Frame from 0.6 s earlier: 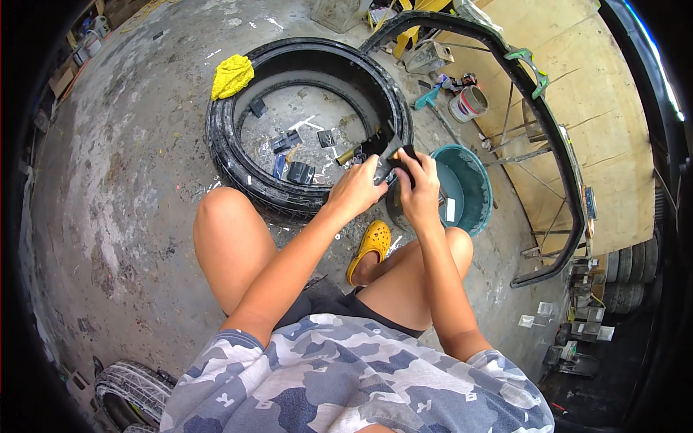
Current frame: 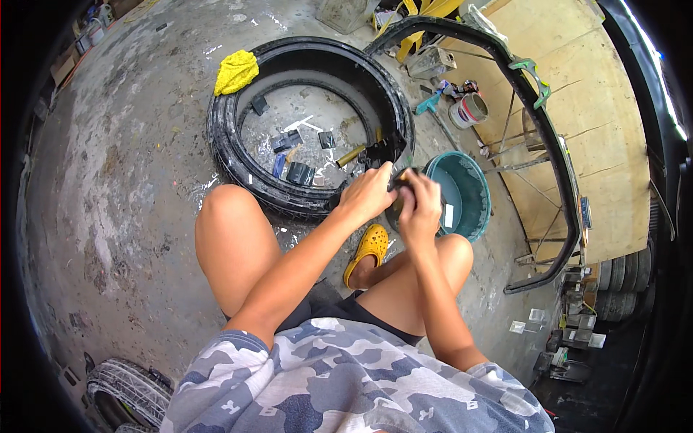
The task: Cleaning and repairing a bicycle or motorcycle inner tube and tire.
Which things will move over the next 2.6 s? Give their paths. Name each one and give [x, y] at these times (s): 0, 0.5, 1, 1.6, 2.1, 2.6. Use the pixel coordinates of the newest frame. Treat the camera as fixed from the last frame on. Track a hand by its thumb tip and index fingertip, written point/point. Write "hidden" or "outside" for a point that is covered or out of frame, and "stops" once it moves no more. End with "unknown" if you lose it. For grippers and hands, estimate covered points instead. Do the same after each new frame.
long black glossy plastic part: [391, 170] [396, 169] [387, 166] [395, 173] [388, 174] [374, 168]
small black sanding pad: [406, 180] [409, 204] [404, 176] [411, 171] [433, 185] [443, 193]
right hand: [412, 181]/[414, 167] [410, 202]/[416, 193] [405, 177]/[407, 161] [409, 175]/[410, 162] [398, 184]/[402, 169] [435, 184]/[436, 181]

